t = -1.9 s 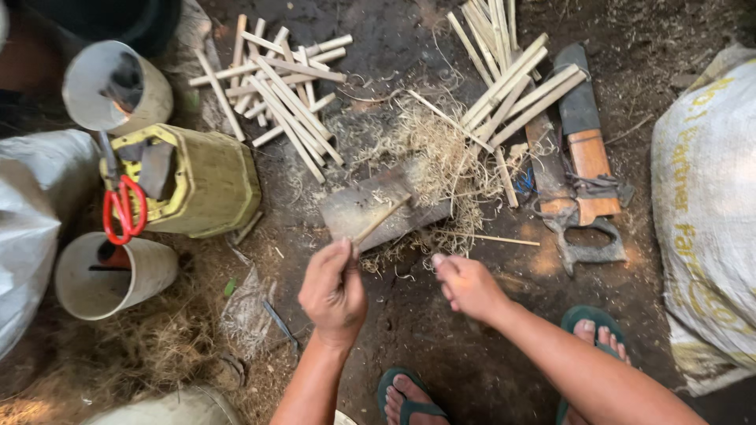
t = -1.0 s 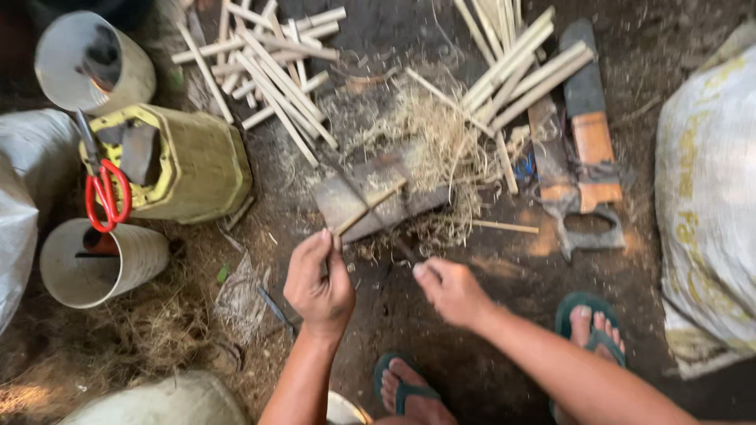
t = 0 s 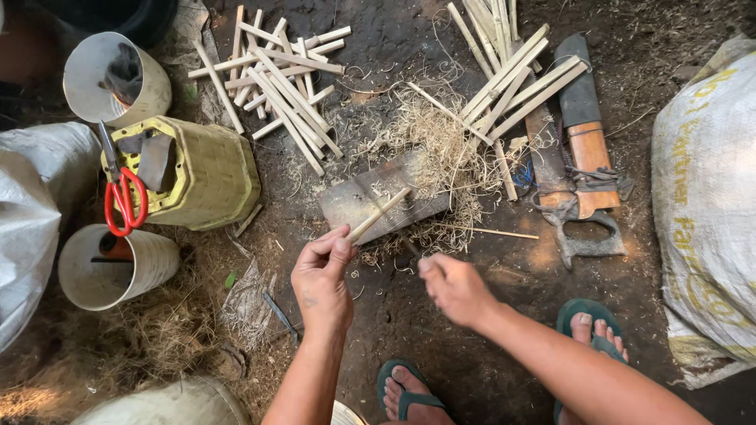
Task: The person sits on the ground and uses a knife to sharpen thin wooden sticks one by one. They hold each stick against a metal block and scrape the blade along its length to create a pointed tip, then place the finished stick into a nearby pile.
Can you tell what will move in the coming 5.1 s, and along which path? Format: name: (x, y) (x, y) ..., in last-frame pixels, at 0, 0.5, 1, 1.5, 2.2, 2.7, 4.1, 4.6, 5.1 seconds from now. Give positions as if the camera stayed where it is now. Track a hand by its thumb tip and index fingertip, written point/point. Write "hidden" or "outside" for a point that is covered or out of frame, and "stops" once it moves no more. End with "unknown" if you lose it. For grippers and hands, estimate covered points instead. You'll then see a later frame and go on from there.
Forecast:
long machete knife: (395, 224) (423, 221) (365, 226) (393, 220) (380, 213) (412, 194) (367, 224) (377, 235) (382, 231)
thin pale wooden stick: (377, 216) (379, 218) (381, 218) (383, 223) (381, 221) (380, 227) (388, 216) stops
left hand: (341, 239)/(343, 235) (357, 248)/(355, 237) (348, 253)/(348, 249) (353, 257)/(352, 252) (347, 255)/(349, 252) (346, 256)/(347, 250) (360, 257)/(356, 245) (367, 261)/(365, 248) (366, 261)/(363, 251)
right hand: (425, 265)/(425, 283) (444, 249)/(448, 274) (422, 269)/(433, 275) (426, 258)/(440, 271) (430, 254)/(444, 267) (438, 231)/(450, 240) (435, 274)/(447, 282) (425, 280)/(436, 290) (435, 272)/(443, 284)

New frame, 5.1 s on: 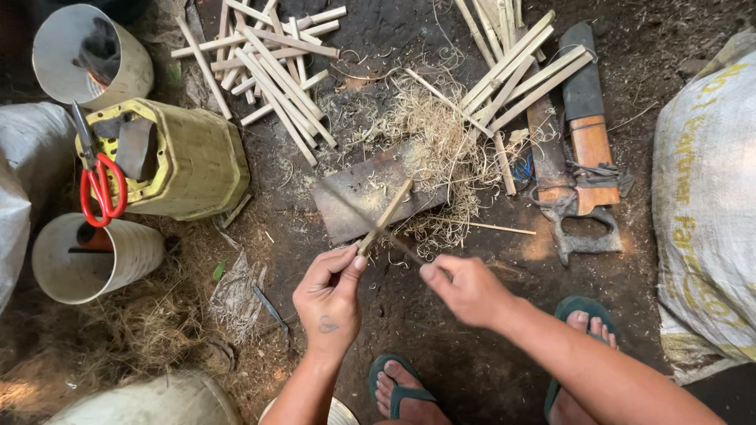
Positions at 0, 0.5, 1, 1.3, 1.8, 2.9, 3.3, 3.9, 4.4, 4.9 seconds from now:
long machete knife: (376, 228) (378, 215) (388, 209) (424, 213) (434, 204) hidden hidden (404, 206) (417, 208) (429, 210)
left hand: (361, 262)/(357, 251) (358, 263)/(355, 252) (358, 262)/(355, 251) (364, 266)/(364, 258) (362, 267)/(363, 259) (369, 275)/(376, 262) (358, 268)/(363, 257) stops
right hand: (431, 270)/(438, 281) (438, 267)/(448, 281) (438, 258)/(453, 273) (449, 241)/(456, 264) (455, 232)/(464, 251) (457, 234)/(466, 255) (452, 240)/(457, 248) (441, 246)/(451, 263) (443, 240)/(450, 254) (455, 234)/(471, 254)

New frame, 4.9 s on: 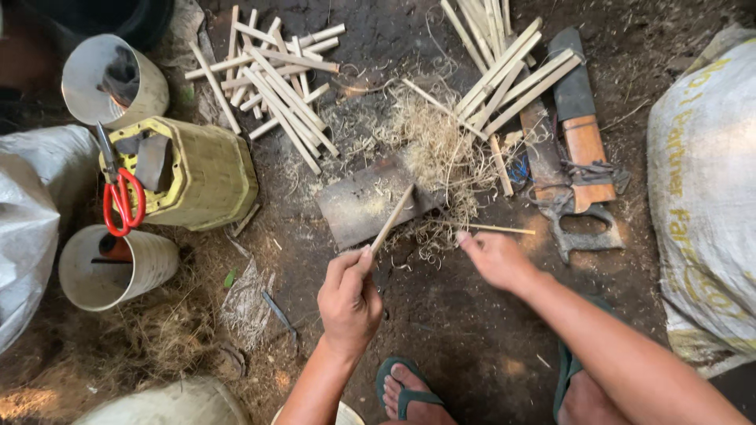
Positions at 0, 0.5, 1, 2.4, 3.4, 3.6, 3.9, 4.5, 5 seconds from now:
long machete knife: (435, 213) hidden hidden (429, 209) (389, 214) (399, 223) (390, 219) (344, 231) (367, 220)
left hand: (363, 270)/(368, 255) (361, 260)/(356, 245) (359, 257)/(358, 249) (374, 262)/(367, 257) (363, 262)/(359, 257) (361, 263)/(358, 259) (362, 262)/(358, 257) (356, 255)/(358, 262) (356, 256)/(357, 261)
right hand: (460, 236)/(477, 256) (458, 236)/(475, 257) (449, 240)/(462, 258) (453, 246)/(465, 262) (434, 266)/(446, 276) (440, 263)/(455, 275) (443, 262)/(452, 269) (413, 286)/(423, 294) (428, 276)/(437, 284)

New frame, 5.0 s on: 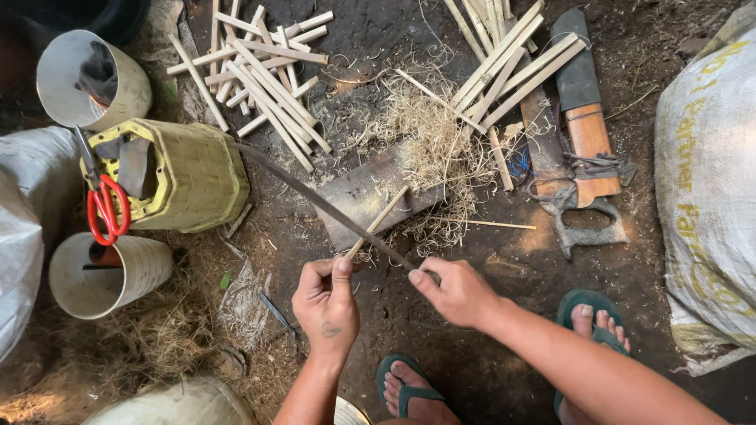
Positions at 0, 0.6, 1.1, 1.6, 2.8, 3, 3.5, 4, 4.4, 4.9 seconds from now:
long machete knife: (352, 226) (385, 236) (416, 202) (404, 189) (389, 207) stops
thin pale wooden stick: (376, 224) (375, 223) (377, 227) (365, 229) (428, 212) (450, 209) (294, 88) (272, 77) stops
thin pale wooden stick: (500, 83) (500, 83) (500, 83) (500, 83) (500, 83) (500, 83) (500, 83) (500, 83) (508, 76) (523, 69)
left hand: (342, 263)/(344, 268) (330, 258)/(344, 256) (343, 261)/(357, 247) (324, 270)/(344, 259) (393, 307)/(399, 307) (403, 313)/(407, 313) (295, 177)/(309, 182) (381, 262)/(378, 248) (382, 280)/(379, 264) (370, 264)/(367, 242)
right hand: (419, 277)/(429, 283) (419, 271)/(425, 278) (442, 226)/(456, 244) (439, 234)/(454, 245) (402, 200)/(398, 213) (438, 139)/(430, 149) (514, 136)/(507, 144) (515, 114)/(522, 120) (497, 86)/(508, 93) (536, 75)/(525, 87)

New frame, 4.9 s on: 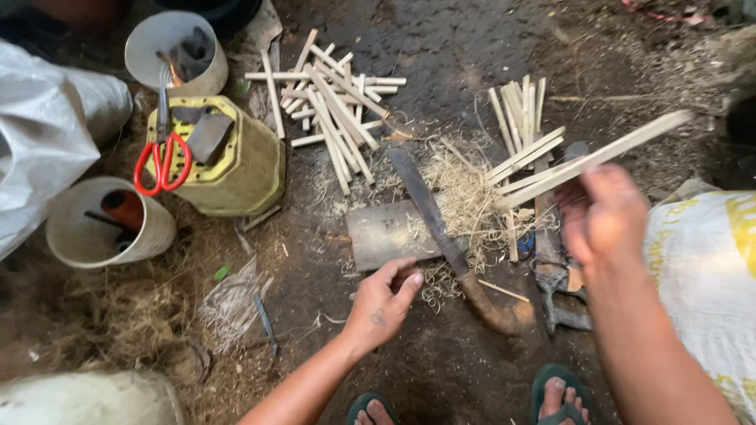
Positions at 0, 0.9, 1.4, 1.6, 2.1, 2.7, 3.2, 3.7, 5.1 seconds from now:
long machete knife: (443, 240) (457, 232) (426, 239) (423, 243) (423, 239) (408, 241) (391, 241) (381, 252) (420, 244)
thin pale wooden stick: (594, 159) (422, 240) (427, 241) (423, 243) (448, 240) (434, 237) (428, 234) (425, 238) (431, 236)
left hand: (419, 275)/(414, 258) (400, 259)/(392, 240) (391, 247)/(391, 234) (379, 253)/(392, 251) (411, 268)/(414, 257) (400, 263)/(399, 253) (387, 264)/(386, 255) (382, 267)/(386, 260) (389, 262)/(391, 250)
right hand: (595, 169)/(583, 174) (485, 290)/(501, 274) (437, 302)/(441, 298) (436, 305)/(437, 293) (441, 301)/(443, 297) (438, 301)/(438, 301) (434, 296)/(437, 299) (432, 299)/(434, 303) (444, 290)/(442, 303)

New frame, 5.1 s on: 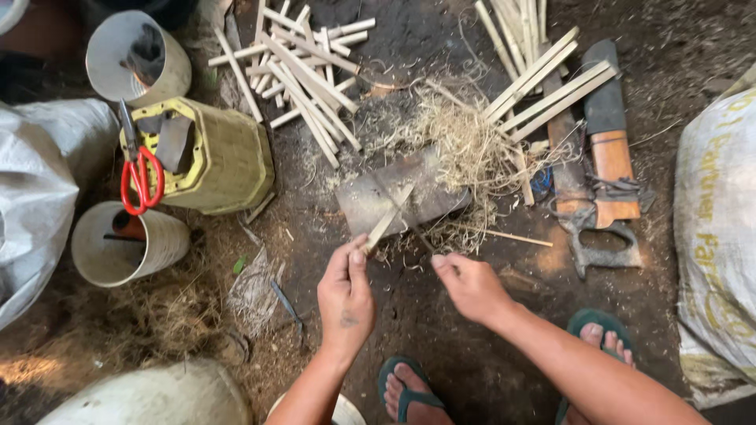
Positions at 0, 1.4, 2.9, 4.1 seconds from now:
long machete knife: (404, 217) (422, 207) (419, 204) (415, 205)
right hand: (437, 261)/(443, 273) (441, 241)/(449, 253) (443, 240)/(449, 249) (445, 248)/(456, 260)

